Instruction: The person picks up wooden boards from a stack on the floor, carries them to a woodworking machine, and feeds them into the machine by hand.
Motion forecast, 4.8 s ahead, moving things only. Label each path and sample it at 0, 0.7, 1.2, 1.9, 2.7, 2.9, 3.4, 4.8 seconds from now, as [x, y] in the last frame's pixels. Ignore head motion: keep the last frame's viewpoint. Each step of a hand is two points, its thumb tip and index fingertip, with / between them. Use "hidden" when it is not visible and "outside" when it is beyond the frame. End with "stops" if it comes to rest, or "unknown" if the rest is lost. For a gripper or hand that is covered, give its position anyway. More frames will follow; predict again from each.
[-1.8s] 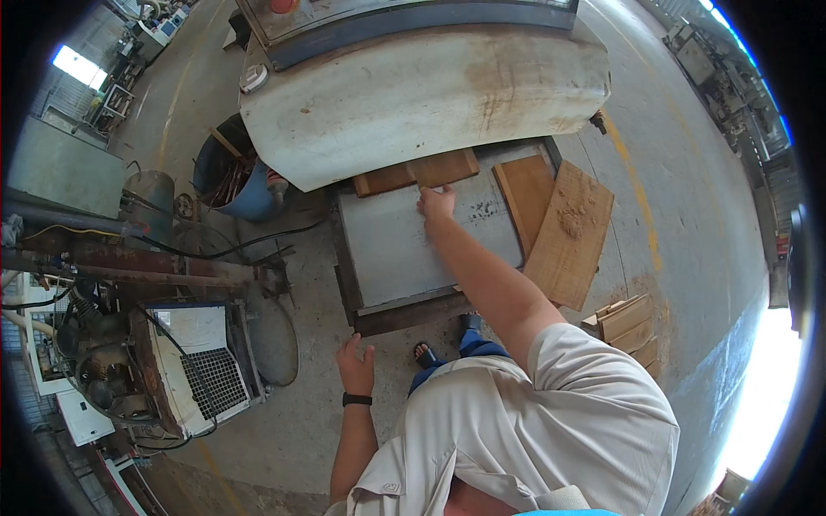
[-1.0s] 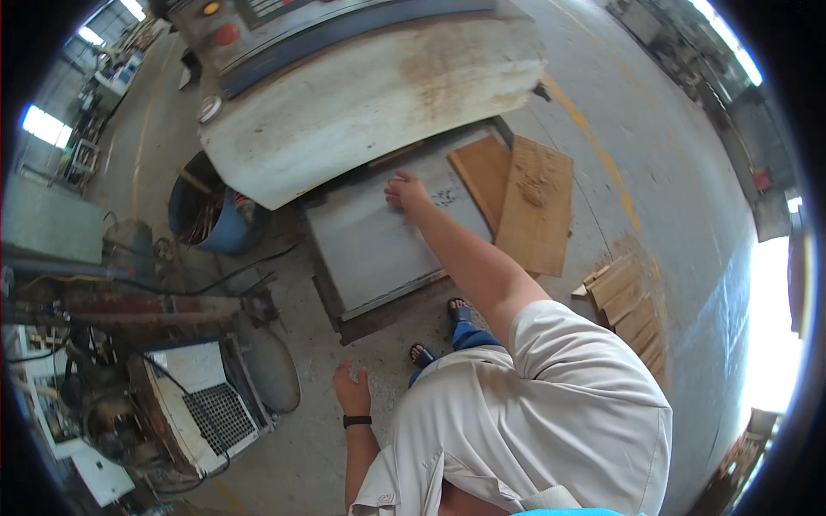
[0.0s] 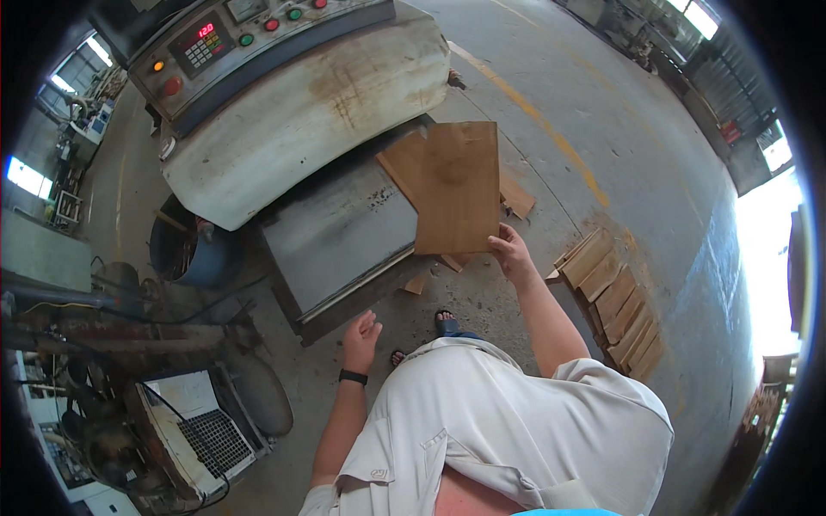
wide wooden board with knot: [460, 188] [351, 268] [339, 270] [340, 260] [323, 237] [319, 232] [310, 218] [303, 198]
cracked wooden board: [404, 166] [404, 166] [433, 199] [403, 217] [388, 205] [383, 201] [373, 191] [386, 197]
left hand: [379, 325]/[370, 310] [353, 335]/[341, 324] [350, 340]/[326, 325] [358, 335]/[329, 314] [354, 297]/[342, 278] [343, 286]/[332, 268] [326, 260]/[317, 243] [299, 218]/[293, 213]
right hand: [489, 237]/[487, 225] [436, 271]/[441, 240] [488, 222]/[511, 203] [455, 254]/[463, 231] [438, 253]/[422, 229] [428, 245]/[412, 221] [415, 232]/[403, 207] [438, 266]/[427, 239]

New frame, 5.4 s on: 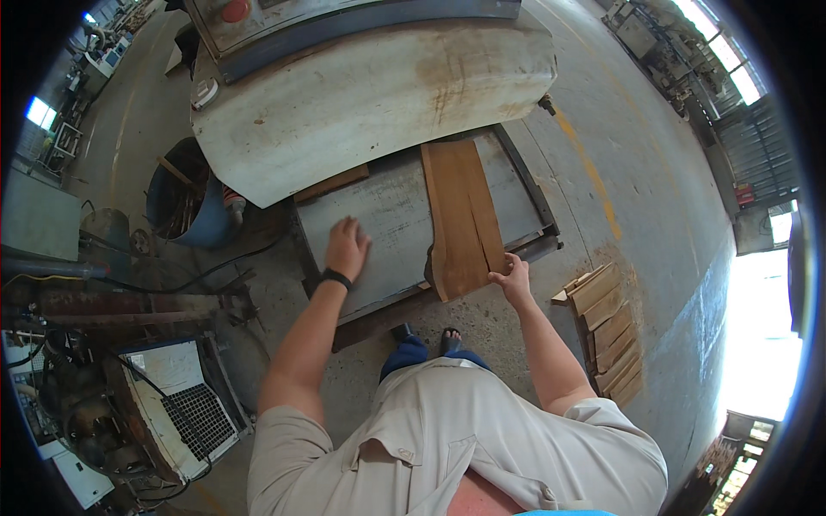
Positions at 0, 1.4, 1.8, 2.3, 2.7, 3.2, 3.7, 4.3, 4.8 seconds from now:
cracked wooden board: [462, 219] [385, 215] [380, 204] [375, 193] [373, 183] [369, 172] hidden hidden hidden
left hand: [367, 238]/[356, 219] [395, 274]/[384, 244] [384, 257]/[372, 228] [374, 235]/[364, 207] [369, 219]/[360, 194] [359, 199]/[352, 193] [449, 236]/[447, 230] [491, 349]/[488, 343] [544, 331]/[541, 329]
right hand: [489, 277]/[506, 255] [496, 312]/[494, 305] [523, 362]/[525, 359] [511, 336]/[511, 333] [504, 337]/[506, 333] [498, 374]/[500, 371] [509, 395]/[512, 390] [501, 458]/[500, 459] [556, 430]/[554, 430]

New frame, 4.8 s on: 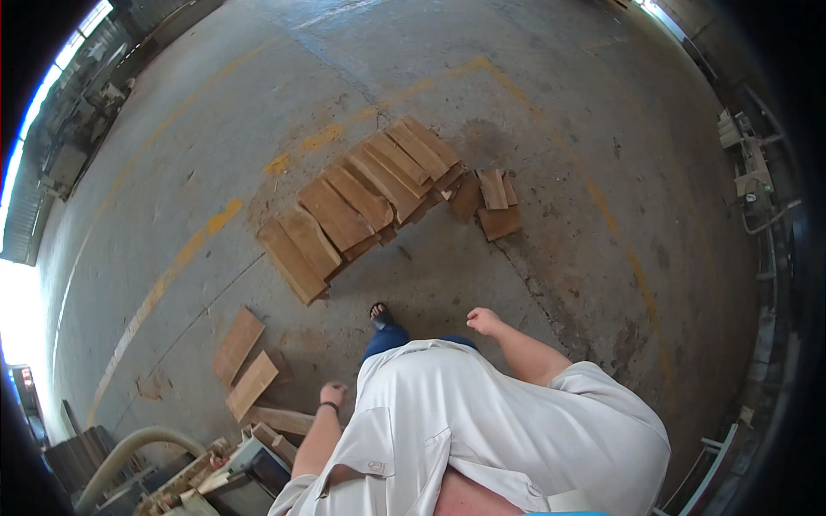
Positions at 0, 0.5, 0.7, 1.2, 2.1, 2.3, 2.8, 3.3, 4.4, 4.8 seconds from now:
wide wooden board: hidden hidden hidden [380, 155] [380, 155] [380, 155] [385, 158] [397, 129] [357, 346] [442, 387]
narrow wooden board: [382, 177] [382, 177] [382, 177] [382, 177] [386, 179] [396, 176] [395, 171] [385, 146] [332, 361] [430, 405]
wooden plank with wavy edge: [399, 159] [399, 159] [399, 159] [413, 158] [417, 152] [427, 151] [423, 151] [435, 145] [459, 200] [420, 193]
plain wooden plank: [426, 148] [426, 148] [426, 148] [426, 148] [426, 148] [426, 148] [429, 144] [442, 143] [463, 190] [412, 180]
left hand: [344, 387]/[344, 385] [327, 239]/[326, 238] [362, 241]/[359, 242] [407, 190]/[389, 199] [403, 199]/[389, 205] [414, 189]/[398, 200] [412, 181]/[398, 191] [397, 163]/[389, 167] [376, 377]/[366, 385] [474, 396]/[469, 409]
right hand: [467, 322]/[468, 316] [475, 243]/[477, 240] [464, 209]/[465, 207] [436, 170]/[440, 162] [436, 158]/[443, 155] [445, 158]/[452, 151] [440, 159]/[446, 155] [458, 162]/[460, 155] [483, 212]/[486, 201] [446, 197]/[447, 184]

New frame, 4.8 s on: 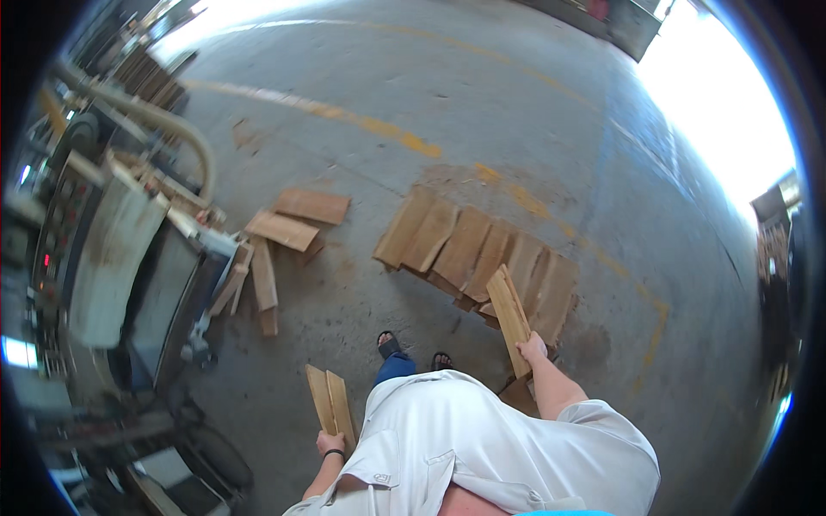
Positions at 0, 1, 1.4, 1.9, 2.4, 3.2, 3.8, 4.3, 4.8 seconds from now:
wide wooden board: [339, 406] [212, 426] [173, 371] [164, 347] [158, 352] [148, 345] [144, 332] [141, 318] [139, 314]
narrow wooden board: [320, 400] [201, 425] [163, 375] [153, 351] [146, 326] [157, 315] [149, 304] [143, 292] [140, 288]
wooden plank with wavy edge: [510, 320] [236, 296] [200, 277] [192, 269] stops
plain wooden plank: [519, 308] [219, 281] [186, 263] [163, 275] stops
left hand: [342, 436]/[328, 435] [228, 448]/[227, 454] [180, 396]/[181, 398] [166, 366]/[171, 365] [164, 361]/[170, 359] [178, 377]/[164, 363] [168, 361]/[160, 346] [154, 339]/[147, 325] [147, 328]/[140, 317]
right hand: [516, 346]/[528, 340] [260, 311]/[264, 298] [207, 285]/[216, 276] [177, 308]/[176, 292] [170, 353]/[163, 334] [181, 346]/[175, 333] [166, 321]/[164, 318] [154, 302]/[153, 298] [150, 315]/[145, 301]

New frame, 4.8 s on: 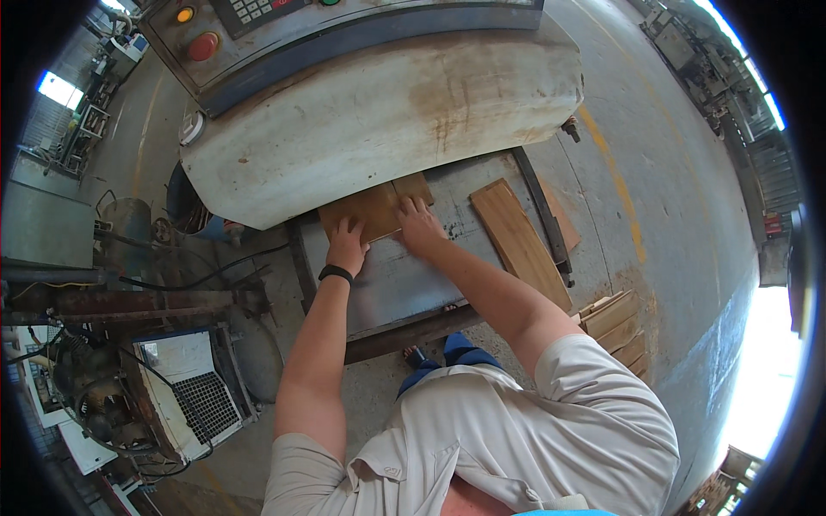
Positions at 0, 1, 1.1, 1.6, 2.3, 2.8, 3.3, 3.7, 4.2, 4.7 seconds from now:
wide wooden board: [361, 213] [353, 196] [347, 194] hidden hidden hidden hidden hidden hidden hidden
wooden plank with wavy edge: [520, 243] [520, 243] [520, 243] [518, 249] [442, 277] [383, 285] [393, 277] [391, 275] [385, 272] [364, 240]
plain wooden plank: [535, 260] [535, 260] [535, 260] [535, 260] [535, 260] [521, 253] [487, 261] [436, 277] [431, 271] [411, 233]
left hand: [367, 246]/[362, 220] [370, 363]/[361, 347] [367, 370]/[359, 353] [371, 370]/[363, 354] [405, 353]/[401, 335] [375, 344]/[367, 329] [394, 340]/[376, 321] [392, 342]/[374, 321] [392, 337]/[373, 318] [376, 345]/[364, 331]
right hand: [395, 237]/[396, 207] [390, 190]/[394, 186] [400, 186]/[406, 181] [464, 252]/[485, 214] [446, 298]/[438, 292] [538, 285]/[558, 268] [501, 312]/[517, 288] [464, 324]/[478, 297] [428, 342]/[419, 317] [400, 281]/[393, 259]

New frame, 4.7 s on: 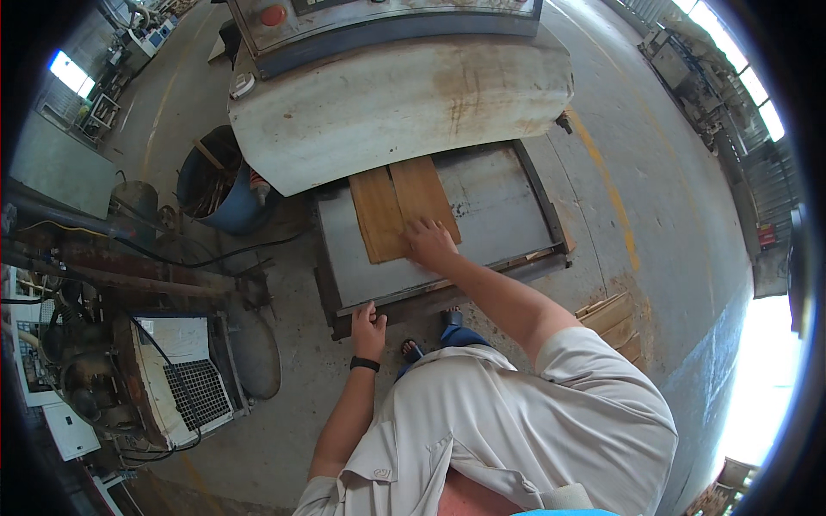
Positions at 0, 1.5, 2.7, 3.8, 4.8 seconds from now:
wooden plank with wavy edge: [378, 215] [362, 182] hidden hidden hidden
plain wooden plank: [425, 203] [409, 181] [409, 160] hidden hidden
right hand: [410, 254]/[404, 233] [420, 198]/[427, 193] [415, 158]/[414, 151] [505, 423]/[505, 421] [550, 445]/[550, 442]

